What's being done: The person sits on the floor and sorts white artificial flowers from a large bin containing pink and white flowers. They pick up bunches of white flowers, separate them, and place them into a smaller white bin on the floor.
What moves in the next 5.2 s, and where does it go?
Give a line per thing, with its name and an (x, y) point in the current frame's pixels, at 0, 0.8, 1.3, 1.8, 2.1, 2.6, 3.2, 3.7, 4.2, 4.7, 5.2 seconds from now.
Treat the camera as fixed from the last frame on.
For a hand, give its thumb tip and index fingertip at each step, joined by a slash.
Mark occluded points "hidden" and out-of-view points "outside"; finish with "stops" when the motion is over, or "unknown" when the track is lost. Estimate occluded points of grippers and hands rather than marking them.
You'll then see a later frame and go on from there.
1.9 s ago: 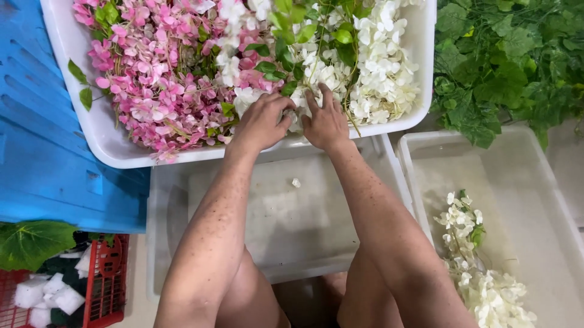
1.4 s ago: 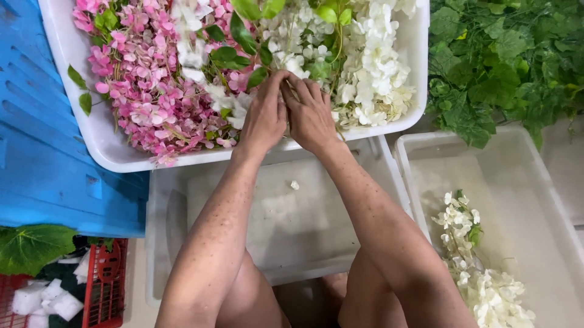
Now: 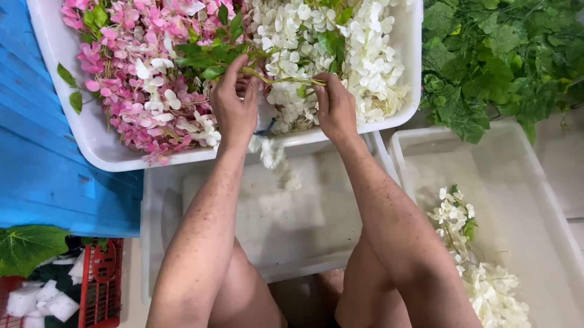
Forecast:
white flower sprig with green leaves: (210, 71) (233, 56) (325, 8) (310, 15) (317, 33) (299, 25) (301, 10) (299, 21) (298, 18) (304, 28) (279, 38)
left hand: (257, 83)/(247, 55) (270, 79)/(276, 63) (262, 95)/(273, 74) (267, 75)/(260, 87) (257, 65)/(250, 85) (216, 56)/(209, 77) (195, 56)/(199, 87) (184, 60)/(197, 93) (190, 70)/(189, 98) (200, 66)/(178, 57) (280, 85)/(277, 75)
right hand: (318, 86)/(316, 79) (280, 111)/(278, 108) (289, 74)/(292, 40) (289, 75)/(312, 11) (296, 74)/(323, 36) (326, 64)/(332, 19) (329, 49)/(350, 14) (360, 34)/(359, 28) (356, 45)/(359, 32) (359, 43)/(352, 36) (322, 60)/(316, 56)

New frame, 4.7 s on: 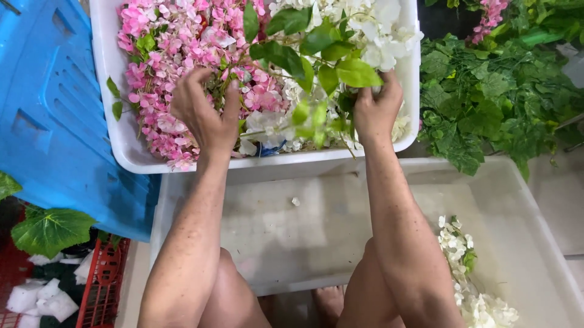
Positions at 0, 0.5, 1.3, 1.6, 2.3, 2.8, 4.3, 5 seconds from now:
white flower sprig with green leaves: (324, 56) (303, 62) (302, 82) (308, 80) (299, 95) (262, 97) (259, 97) (293, 110)
left hand: (238, 79)/(219, 72) (302, 99)/(299, 92) (307, 139)/(296, 132) (302, 127)/(294, 127) (325, 136)/(320, 130) (282, 98)/(285, 100) (256, 110)/(256, 123) (238, 105)/(209, 67)
right hand: (367, 71)/(362, 66) (336, 83)/(331, 79) (328, 85)/(331, 85) (354, 79)/(351, 74) (331, 85)/(331, 72) (331, 89)/(311, 100) (315, 90)/(285, 93) (342, 92)/(345, 80)

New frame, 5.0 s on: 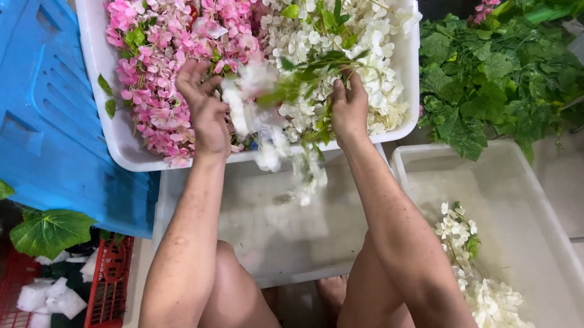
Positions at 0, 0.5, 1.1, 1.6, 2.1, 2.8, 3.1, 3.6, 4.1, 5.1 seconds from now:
white flower sprig with green leaves: (287, 100) (286, 132) (278, 116) (288, 118) (280, 98) (282, 92) (280, 98) (344, 67) (340, 76) (288, 102)
left hand: (228, 97)/(196, 59) (323, 126)/(295, 88) (275, 125)/(266, 101) (284, 131)/(286, 100) (268, 93)/(235, 50) (259, 86)/(267, 78) (260, 90)/(265, 86) (286, 103)/(302, 154) (271, 86)/(269, 98) (316, 117)/(272, 91)
right hand: (337, 80)/(340, 68) (296, 98)/(287, 86) (297, 104)/(295, 78) (311, 122)/(293, 93) (327, 109)/(319, 93) (293, 119)/(304, 105) (296, 129)/(296, 121) (320, 81)/(313, 94) (323, 78)/(313, 102) (294, 139)/(290, 139)

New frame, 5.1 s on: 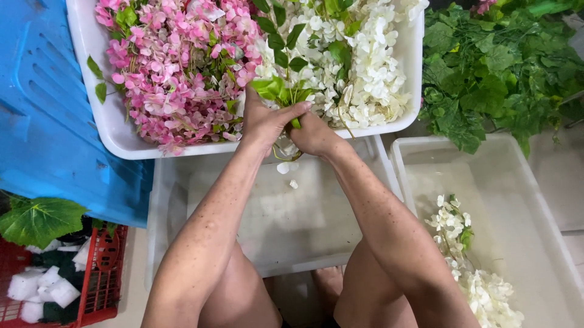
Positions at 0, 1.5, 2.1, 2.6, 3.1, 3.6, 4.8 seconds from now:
white flower sprig with green leaves: (287, 91) (300, 119) (302, 113) (308, 112) (346, 124) (485, 163) (485, 293)
left hand: (316, 106)/(271, 79) (280, 134)/(291, 95) (276, 103)/(277, 57) (283, 96)/(294, 75) (328, 101)/(341, 91) (487, 146)/(516, 139) (496, 276)/(537, 269)
right hand: (293, 130)/(289, 130) (306, 111)/(298, 75) (320, 107)/(318, 98) (335, 112)/(329, 95) (387, 110)/(379, 104) (545, 186)/(555, 179) (505, 314)/(557, 319)

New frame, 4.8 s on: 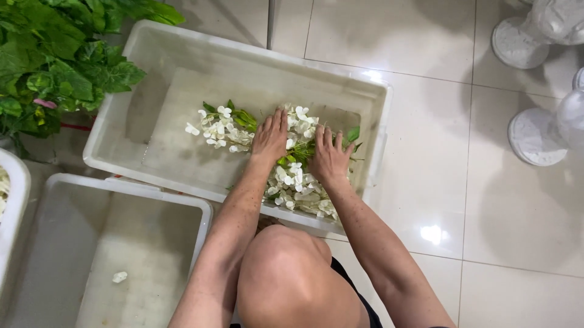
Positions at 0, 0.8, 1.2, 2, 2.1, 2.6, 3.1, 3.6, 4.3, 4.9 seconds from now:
white flower sprig with green leaves: (297, 150) (303, 153) (292, 136) stops
left hand: (279, 144)/(284, 112) (284, 163)/(291, 126) (285, 163)/(291, 116) (323, 148)/(319, 78) (324, 147)/(322, 71) (245, 138)/(205, 37) outside outside outside outside
right hand: (307, 160)/(321, 127) (299, 163)/(323, 134) (307, 155)/(327, 126) (345, 133)/(370, 85) (346, 129)/(374, 76) (258, 121)/(281, 30) outside outside outside outside

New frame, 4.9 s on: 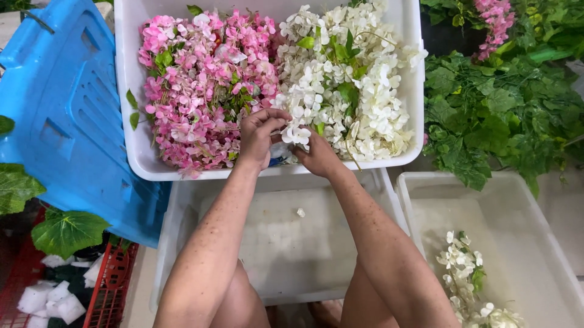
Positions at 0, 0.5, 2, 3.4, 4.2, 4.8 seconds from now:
white blossom bunch: (301, 111) (298, 104) (310, 122) (314, 107) (316, 118) (318, 117)
left hand: (281, 119)/(286, 115) (285, 143)/(267, 111) (277, 138)/(272, 112) (294, 146)/(287, 135) (281, 147)/(287, 138) (279, 155)/(284, 144)
right hand: (290, 149)/(293, 133) (311, 117)/(299, 118) (344, 103)/(337, 106) (337, 90)/(331, 100) (361, 89)/(355, 95) (366, 90)/(362, 93)

